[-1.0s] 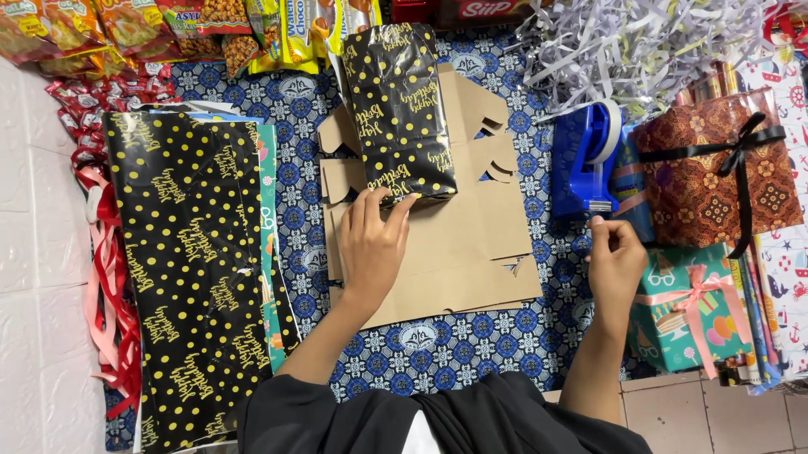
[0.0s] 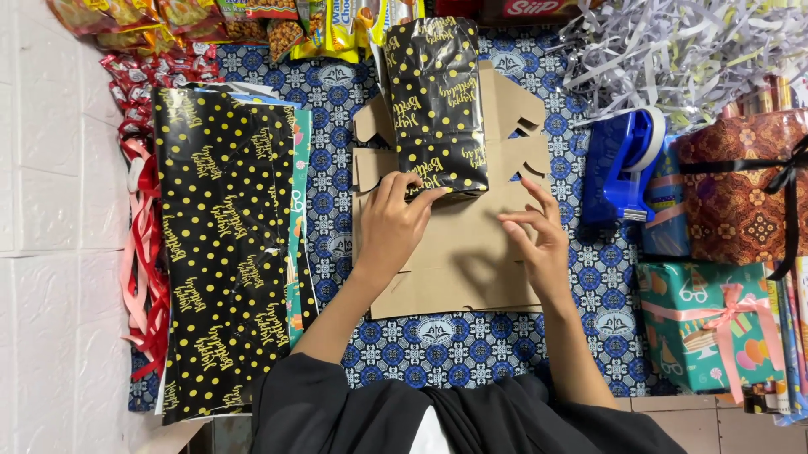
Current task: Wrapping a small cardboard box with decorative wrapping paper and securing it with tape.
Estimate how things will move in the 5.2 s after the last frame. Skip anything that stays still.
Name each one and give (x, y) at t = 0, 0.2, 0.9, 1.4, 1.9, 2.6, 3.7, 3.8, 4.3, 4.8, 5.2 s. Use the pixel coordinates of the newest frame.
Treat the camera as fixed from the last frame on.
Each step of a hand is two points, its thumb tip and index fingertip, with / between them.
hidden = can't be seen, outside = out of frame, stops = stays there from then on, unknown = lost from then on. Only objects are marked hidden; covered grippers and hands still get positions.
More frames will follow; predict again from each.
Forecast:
box wrapped in black and gold birthday paper: (436, 108) (433, 107) (432, 108) (433, 107) (433, 106) (433, 106) (429, 314) (427, 304) (437, 146) (440, 142) (439, 140)
piece of clear tape: (501, 219) (454, 203) (447, 195) (446, 192) (451, 190) hidden hidden hidden hidden hidden hidden
left hand: (426, 199)/(439, 195) (423, 198)/(437, 196) (419, 201)/(432, 197) (420, 200)/(433, 198) (419, 199)/(435, 195) (416, 199)/(431, 195) (396, 271)/(424, 229) (387, 230)/(402, 177) (332, 157)/(324, 117) (371, 151)/(378, 125) (372, 157)/(383, 132)
right hand: (504, 223)/(500, 214) (459, 208)/(456, 201) (449, 201)/(449, 194) (449, 196)/(449, 183) (451, 192)/(464, 169) (447, 195)/(444, 170) (448, 317)/(431, 243) (442, 294)/(429, 223) (516, 139)/(496, 114) (531, 146)/(501, 130) (499, 160)/(494, 149)

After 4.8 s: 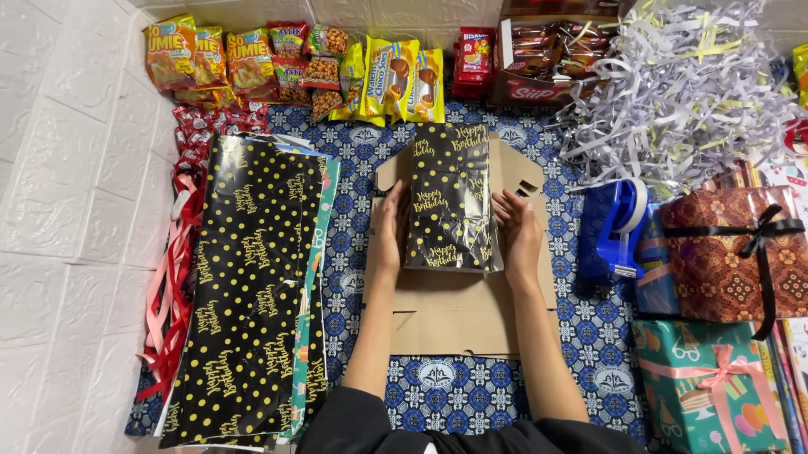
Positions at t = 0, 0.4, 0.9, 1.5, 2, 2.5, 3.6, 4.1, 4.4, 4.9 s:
left hand: (392, 198)/(399, 178) (392, 204)/(403, 184) (400, 206)/(409, 187) (410, 211)/(409, 187) (415, 214)/(415, 192) (417, 216)/(408, 212) (433, 213)/(413, 252) (437, 224)/(414, 256) (436, 223)/(417, 256) (405, 214)/(408, 205)
right hand: (531, 204)/(505, 190) (503, 216)/(498, 205) (494, 220)/(499, 211) (500, 217)/(490, 208) (501, 224)/(496, 218) (500, 223)/(497, 215) (488, 226)/(483, 238) (483, 230)/(480, 239) (479, 231)/(477, 237) (500, 223)/(500, 213)

